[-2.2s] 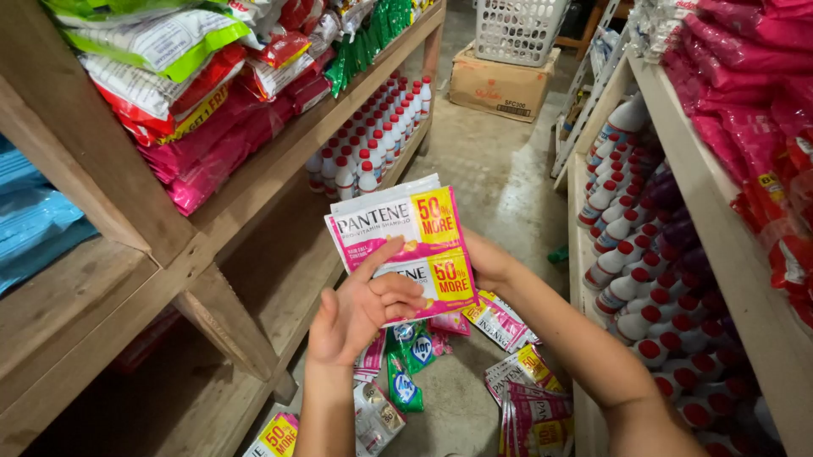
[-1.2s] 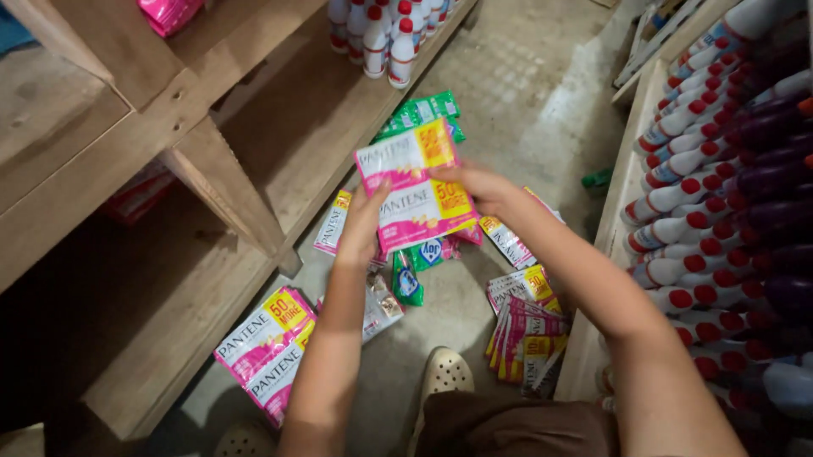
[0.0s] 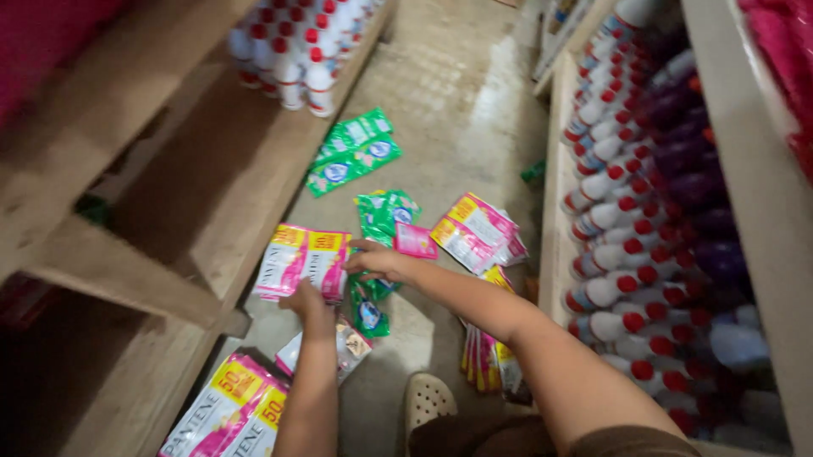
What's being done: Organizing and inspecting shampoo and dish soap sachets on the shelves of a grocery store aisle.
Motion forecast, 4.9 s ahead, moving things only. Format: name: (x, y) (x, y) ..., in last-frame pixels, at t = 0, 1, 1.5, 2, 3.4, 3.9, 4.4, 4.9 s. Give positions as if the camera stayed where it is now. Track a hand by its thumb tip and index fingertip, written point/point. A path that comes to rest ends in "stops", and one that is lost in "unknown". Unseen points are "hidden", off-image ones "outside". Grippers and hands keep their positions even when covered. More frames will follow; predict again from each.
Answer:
pink Pantene shampoo sachet strip: (473, 231) (473, 231) (480, 234) (474, 227) (364, 204) (375, 229) (376, 214) (418, 224)
left hand: (309, 278)/(286, 283) (405, 265)/(396, 258) (445, 282)/(435, 266) (432, 269)/(424, 259) (304, 204)/(320, 185) (259, 199)/(273, 197) (267, 189)/(292, 196) (371, 235)/(350, 200)
right hand: (345, 266)/(348, 244) (474, 267)/(458, 221) (466, 262)/(466, 243) (458, 257)/(459, 246) (403, 189)/(387, 170) (427, 217)/(416, 193) (447, 191)/(475, 141) (470, 138)/(513, 115)

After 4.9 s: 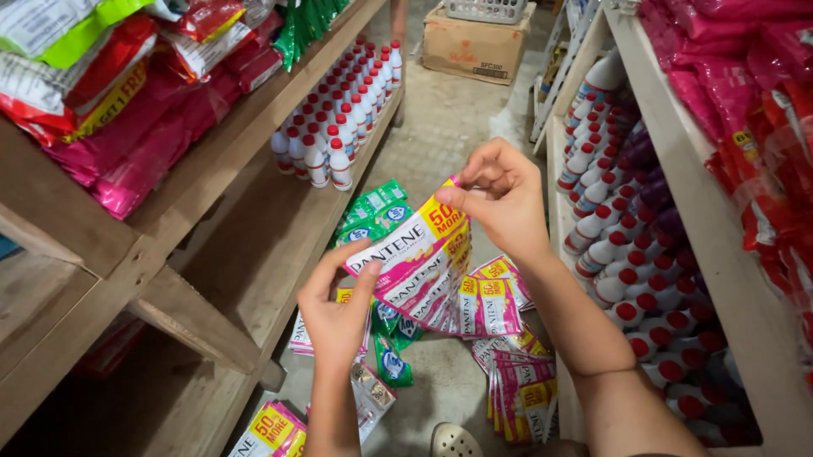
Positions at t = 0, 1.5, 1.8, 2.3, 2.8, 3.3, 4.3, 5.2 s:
pink Pantene shampoo sachet strip: (419, 264) (391, 239) (435, 194) (462, 199) (442, 218) (391, 249) (351, 274) (409, 201)
left hand: (380, 270)/(363, 246) (354, 239)/(331, 214) (409, 284)/(410, 267) (416, 316)/(423, 306) (404, 320)/(411, 306) (370, 292)/(367, 276) (310, 247)/(303, 234) (387, 286)/(379, 257)
right hand: (444, 194)/(470, 176) (422, 203)/(390, 213) (488, 133)/(437, 136) (531, 105)/(482, 96) (501, 123)/(456, 118) (433, 179)/(390, 186) (393, 274)/(363, 267) (458, 150)/(413, 150)

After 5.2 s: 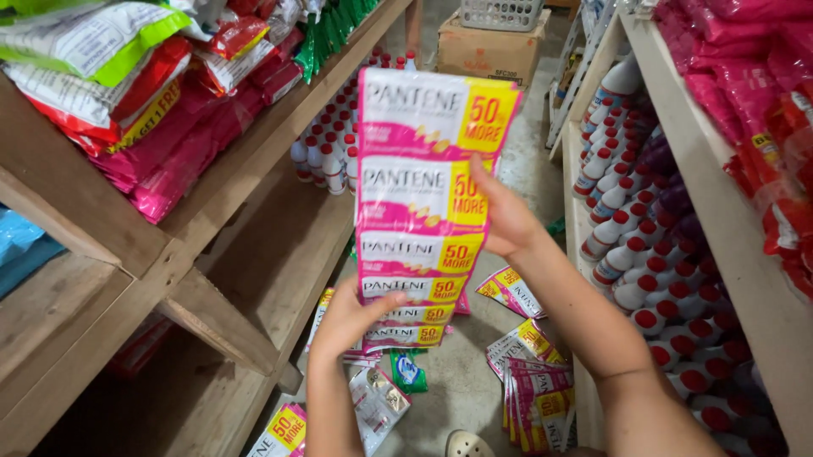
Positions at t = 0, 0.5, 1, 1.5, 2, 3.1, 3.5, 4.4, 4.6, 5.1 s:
pink Pantene shampoo sachet strip: (423, 209) (454, 188) (420, 221) (371, 243) (347, 271) (368, 267) (353, 298) (336, 319) (343, 321) (343, 325)
left hand: (401, 293)/(393, 265) (395, 307)/(399, 293) (366, 331)/(362, 309) (341, 290)/(328, 270) (297, 254)/(276, 242) (327, 259)/(330, 245) (323, 300)/(318, 292) (311, 331)/(306, 338) (315, 326)/(311, 335) (351, 329)/(317, 342)
right hand: (471, 159)/(427, 159) (521, 119)/(476, 110) (479, 147)/(438, 146) (417, 210)/(378, 223) (400, 259)/(372, 265) (398, 267)/(378, 263) (390, 294)/(383, 291) (372, 321)/(373, 299) (372, 326)/(372, 310) (414, 304)/(407, 293)

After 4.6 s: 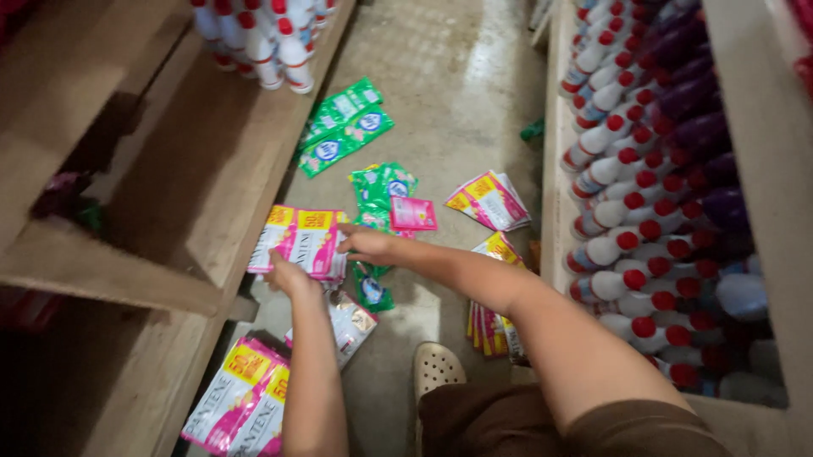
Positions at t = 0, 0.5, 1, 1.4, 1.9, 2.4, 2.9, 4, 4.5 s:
pink Pantene shampoo sachet strip: (489, 201) (489, 201) (485, 201) (445, 206) (421, 206) (377, 182) (392, 228) (378, 193) (369, 192)
left hand: (270, 248)/(268, 256) (313, 251)/(274, 268) (373, 235)/(348, 228) (432, 239)/(421, 225) (367, 218)/(386, 213) (323, 200)/(371, 179) (354, 216)/(364, 193) (259, 157)/(254, 127) (251, 160)/(249, 133)
right hand: (337, 247)/(336, 227) (383, 220)/(375, 207) (486, 228)/(513, 192) (426, 234)/(438, 199) (381, 260)/(389, 230) (364, 246)/(385, 206) (398, 224)/(404, 169) (410, 137)/(394, 146) (411, 123)/(392, 134)

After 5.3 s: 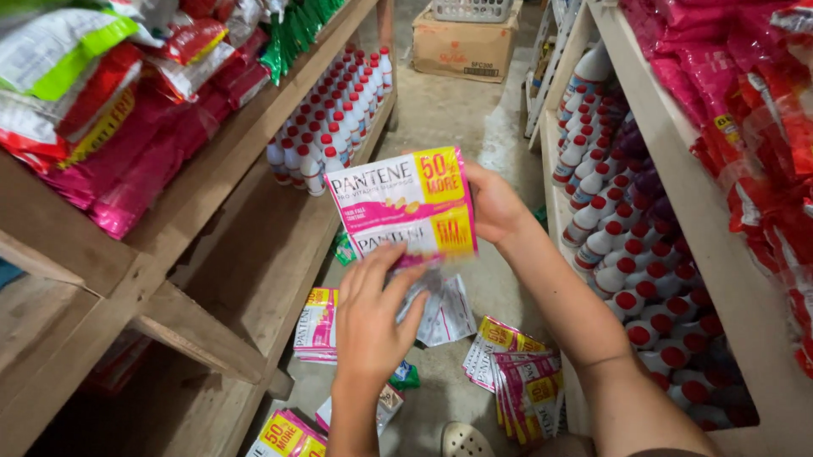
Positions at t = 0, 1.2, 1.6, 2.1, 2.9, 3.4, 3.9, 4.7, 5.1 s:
pink Pantene shampoo sachet strip: (406, 222) (434, 209) (433, 210) (430, 212) (407, 256) (405, 312) (407, 306) (402, 292) (393, 294)
left hand: (422, 295)/(417, 268) (399, 282)/(389, 280) (397, 280)/(382, 270) (392, 279)/(383, 274) (366, 276)/(359, 270) (360, 275)/(354, 268) (367, 270)/(354, 272) (366, 268)/(363, 268) (359, 265)/(348, 256)
right hand: (449, 160)/(413, 160) (494, 130)/(451, 124) (484, 131)/(447, 126) (479, 138)/(451, 137) (439, 164)/(420, 154) (400, 280)/(395, 263) (399, 268)/(405, 260) (400, 268)/(398, 256) (394, 254)/(398, 248)

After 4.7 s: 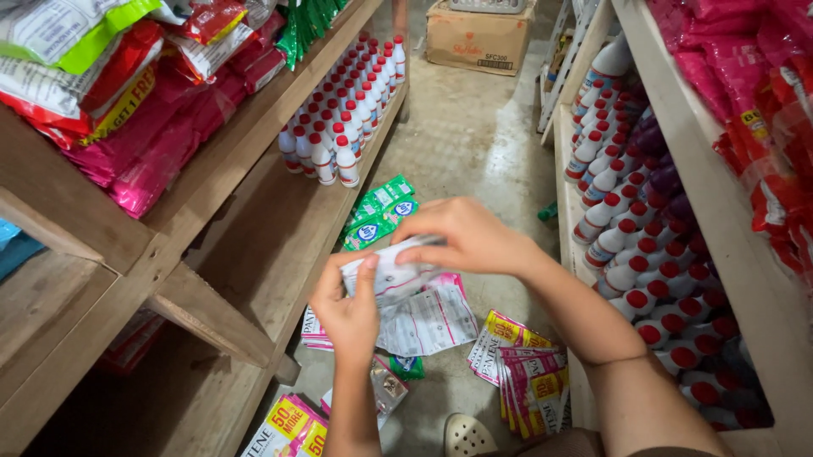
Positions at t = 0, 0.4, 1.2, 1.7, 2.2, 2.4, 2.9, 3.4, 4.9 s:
pink Pantene shampoo sachet strip: (406, 282) (398, 284) (389, 283) (390, 260) (431, 215) (455, 195) (472, 178) (473, 178) (364, 268)
left hand: (372, 258)/(369, 258) (364, 254)/(354, 246) (361, 263)/(357, 261) (343, 226)/(345, 223) (399, 168)/(361, 111) (420, 257)/(395, 203) (415, 283)/(416, 275) (410, 290)/(411, 277) (322, 245)/(315, 239)
right hand: (405, 257)/(403, 246) (400, 244)/(404, 238) (412, 238)/(408, 232) (421, 266)/(389, 237) (474, 154)/(447, 132) (512, 113)/(482, 95) (539, 94)/(511, 76) (537, 94)/(509, 76) (401, 234)/(377, 229)

